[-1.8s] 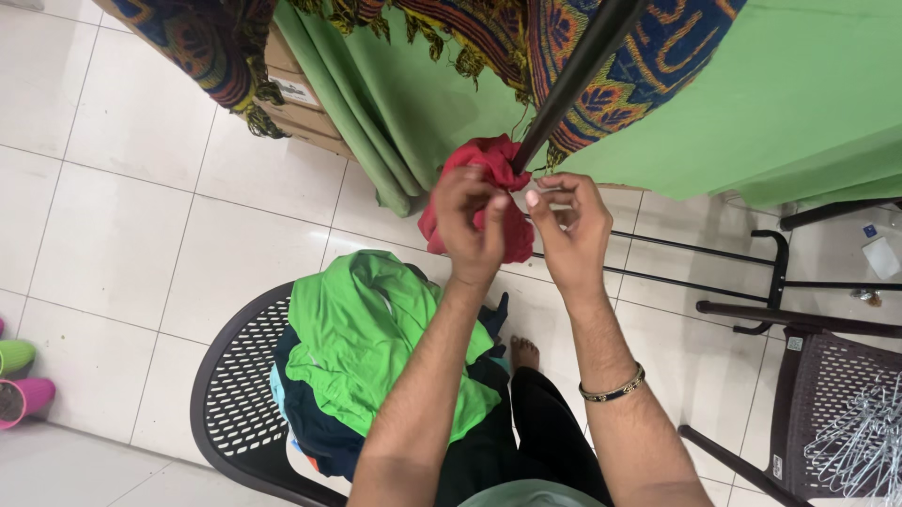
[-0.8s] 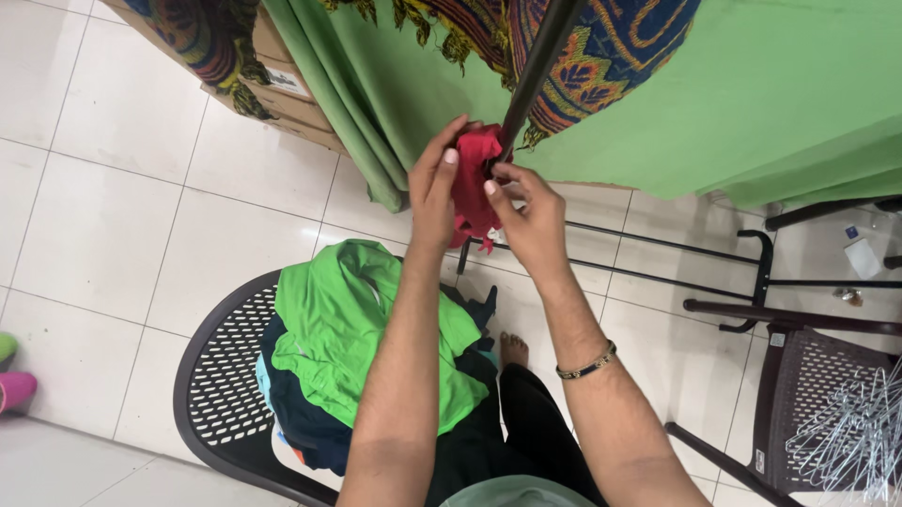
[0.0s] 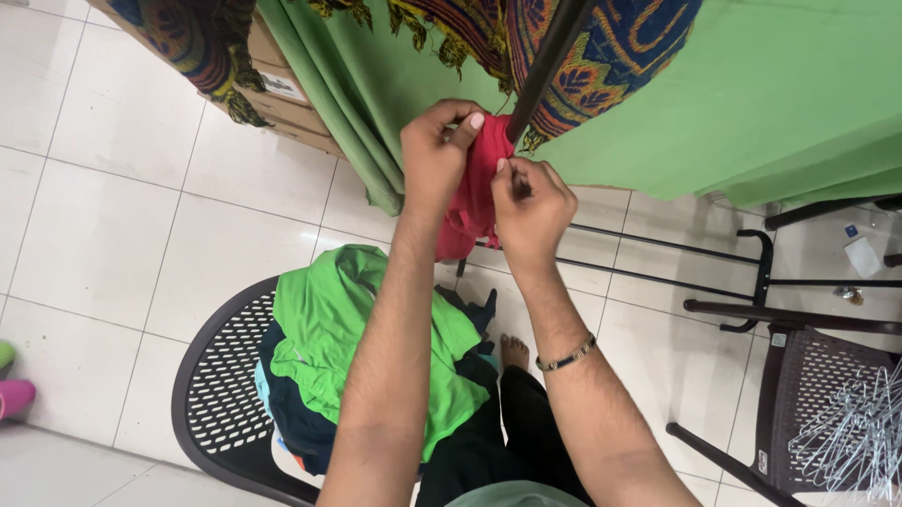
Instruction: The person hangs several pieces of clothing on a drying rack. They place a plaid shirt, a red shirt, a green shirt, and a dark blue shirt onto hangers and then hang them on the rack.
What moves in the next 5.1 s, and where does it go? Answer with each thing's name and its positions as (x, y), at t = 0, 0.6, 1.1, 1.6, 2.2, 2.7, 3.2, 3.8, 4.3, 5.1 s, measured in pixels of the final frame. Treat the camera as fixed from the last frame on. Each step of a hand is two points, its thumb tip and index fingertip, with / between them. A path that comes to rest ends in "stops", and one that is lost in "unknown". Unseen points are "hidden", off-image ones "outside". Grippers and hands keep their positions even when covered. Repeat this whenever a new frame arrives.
red garment: (475, 186) (471, 194) (468, 185) (455, 204) stops
bright green drawstring pants: (355, 335) (355, 335) (355, 335) (355, 335) (355, 335) (355, 335) (378, 334) (351, 457) (657, 471) (869, 477)
left hand: (477, 120)/(476, 115) (487, 162)/(476, 146) (460, 173)/(452, 131) (479, 254)/(421, 209) (446, 372)/(403, 355) (350, 401)/(338, 400) (347, 390)/(336, 395) (320, 422)/(322, 395) outside outside
right hand: (501, 164)/(510, 166) (486, 177)/(491, 181) (495, 234)/(500, 233) (495, 252)/(500, 245) (429, 349)/(430, 339) (366, 401)/(371, 388) (390, 396)/(394, 385) (392, 437)/(381, 392) outside outside

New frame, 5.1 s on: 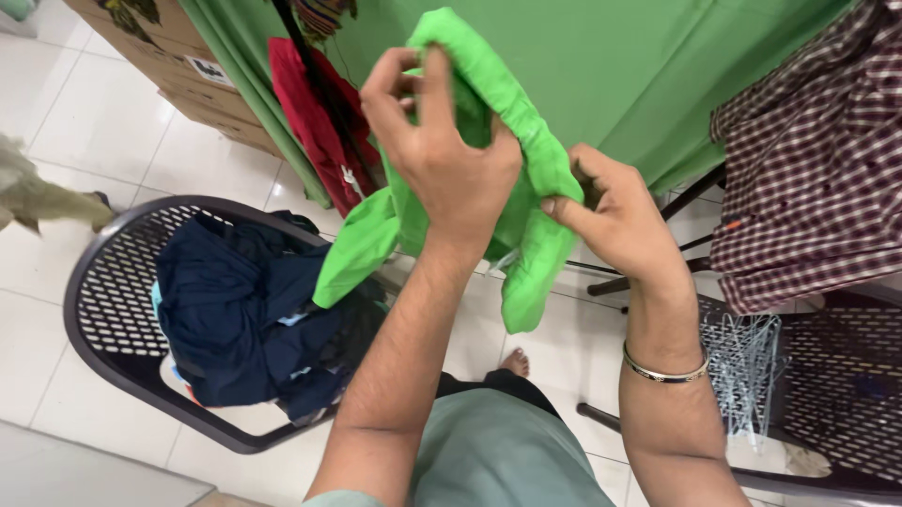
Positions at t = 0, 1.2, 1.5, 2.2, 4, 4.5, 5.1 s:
bright green drawstring pants: (486, 162) (589, 205) (663, 265) outside hidden outside outside
left hand: (493, 103)/(448, 48) (561, 106)/(578, 35) (740, 200)/(761, 141) outside outside outside outside
right hand: (548, 208)/(553, 192) (682, 224)/(670, 213) (697, 246)/(709, 240) outside unknown

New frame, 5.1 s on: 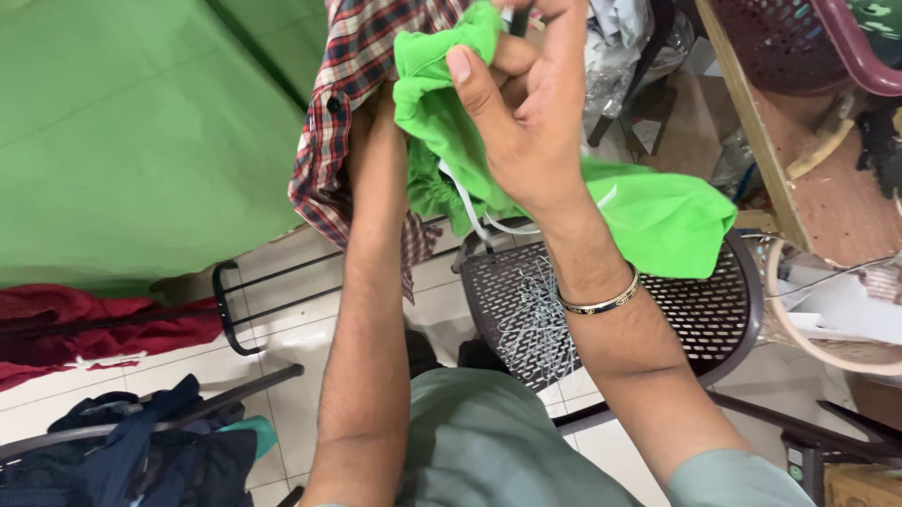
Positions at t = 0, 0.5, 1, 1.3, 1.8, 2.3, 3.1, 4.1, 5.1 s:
bright green drawstring pants: (486, 162) (388, 131) (388, 196) (409, 193) (472, 140) (488, 144) (510, 103) (504, 129) (494, 139)
left hand: (387, 81)/(407, 66) (334, 47)/(351, 36) (429, 115)/(425, 106) (418, 116)/(421, 109) (440, 65)/(441, 63) (494, 76)/(491, 39) outside (501, 63)/(494, 46) (529, 59)/(524, 53)
right hand: (449, 47)/outside (353, 22)/outside (429, 114)/(449, 119) (439, 157)/(451, 163) (496, 72)/(507, 74) (497, 41)/(513, 48) (539, 14)/(558, 20) (529, 70)/(543, 78) (521, 125)/(522, 128)

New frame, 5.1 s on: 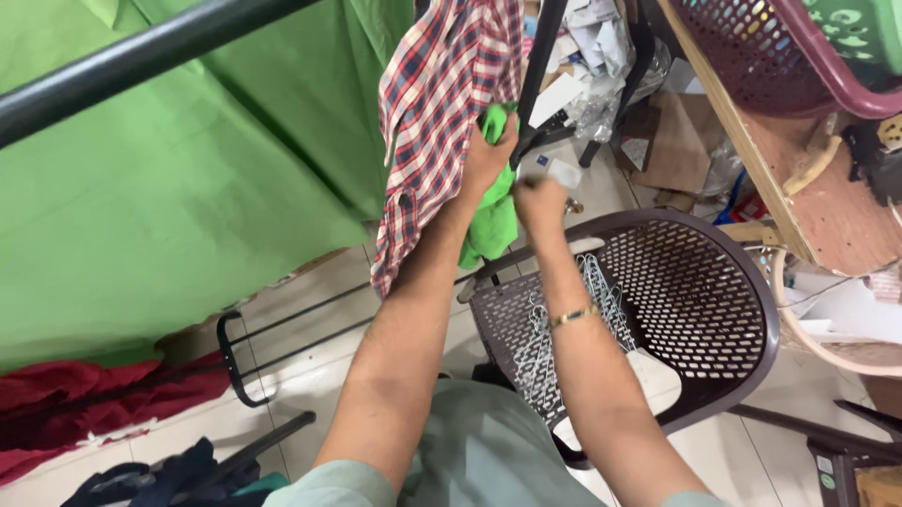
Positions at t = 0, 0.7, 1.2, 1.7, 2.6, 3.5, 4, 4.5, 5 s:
bright green drawstring pants: (493, 197) (488, 184) (487, 150) (496, 166) (488, 190) (487, 196) (490, 191) (492, 188) (487, 178)
left hand: (522, 119)/(517, 113) (500, 136)/(481, 100) (528, 219)/(462, 180) (506, 165)/(476, 165) (471, 154)/(451, 144) (481, 151)/(465, 149) (488, 158)/(459, 143) (484, 175)/(461, 155) (459, 165)/(465, 165)
right hand: (517, 176)/(518, 177) (534, 185)/(534, 187) (539, 187)/(541, 184) (527, 177)/(535, 169) (509, 160)/(520, 139) (495, 170)/(497, 153) (501, 163)/(512, 145) (512, 160)/(521, 145) (512, 146)/(510, 138)

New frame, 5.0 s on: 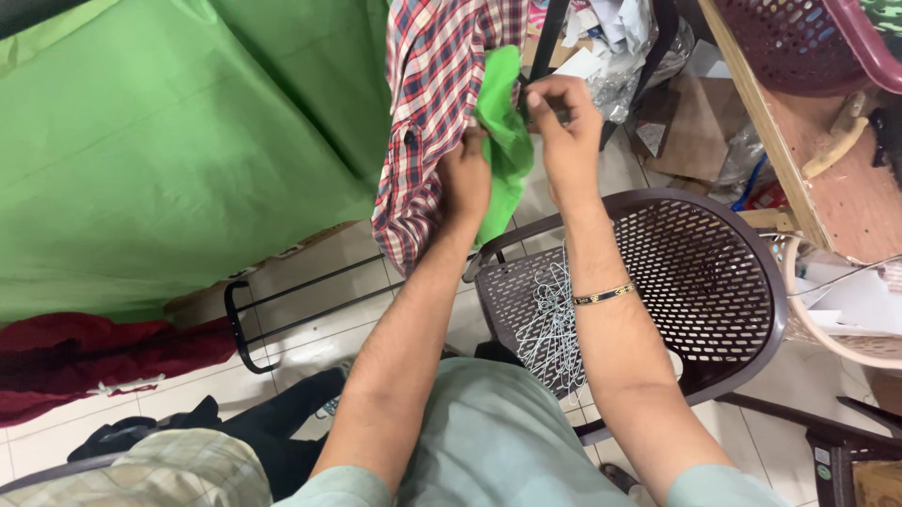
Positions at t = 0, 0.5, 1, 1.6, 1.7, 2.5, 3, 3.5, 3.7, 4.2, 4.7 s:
bright green drawstring pants: (503, 141) (490, 184) (476, 232) (345, 296) (325, 318) (167, 368) (204, 341) (220, 353) (297, 365) (306, 354) (321, 310)
left hand: (476, 126)/(481, 127) (433, 131)/(470, 115) (415, 234)/(447, 160) (226, 328)/(257, 248) (185, 352)/(209, 276) (34, 408)/(29, 347) (43, 368)/(26, 314) (287, 328)/(232, 263) (330, 303)/(322, 286) (358, 299)/(345, 294) (334, 300)/(320, 265)
right hand: (532, 101)/(530, 92) (548, 176)/(540, 136) (547, 204)/(544, 194) (479, 307)/(475, 264) (473, 294)/(464, 263) (353, 336)/(333, 296) (379, 283)/(385, 284) (317, 292)/(330, 307) (308, 278)/(330, 306) (428, 323)/(454, 362) (461, 367)/(473, 393)

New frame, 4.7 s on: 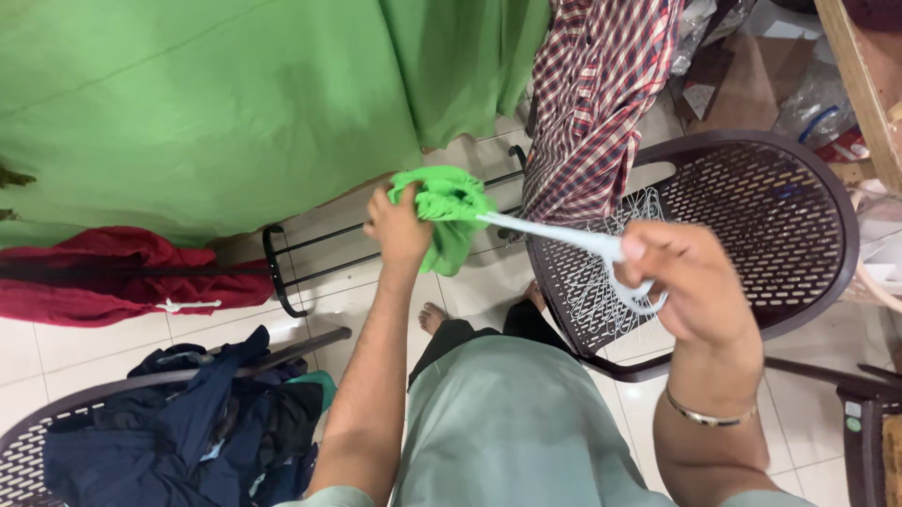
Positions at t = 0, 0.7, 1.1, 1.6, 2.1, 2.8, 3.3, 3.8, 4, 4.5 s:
bright green drawstring pants: (441, 211) (554, 240) (596, 265) (632, 258) (609, 240) (586, 240) (585, 238) (577, 250) (575, 250) (570, 258)
left hand: (428, 218)/(418, 182) (543, 265)/(556, 228) (579, 286)/(553, 248) (574, 257)/(575, 245) (585, 241)/(582, 237) (578, 251)/(576, 250) (570, 249)/(566, 249) (553, 250)/(551, 252) (552, 255)/(547, 256) (554, 272)/(549, 271)
right hand: (631, 246)/(633, 277) (592, 258)/(593, 237) (638, 259)/(634, 245) (686, 257)/(692, 242) (653, 274)/(655, 273) (602, 273)/(606, 267) (651, 266)/(653, 263) (671, 281)/(670, 282) (679, 286)/(677, 288) (693, 285)/(690, 286)

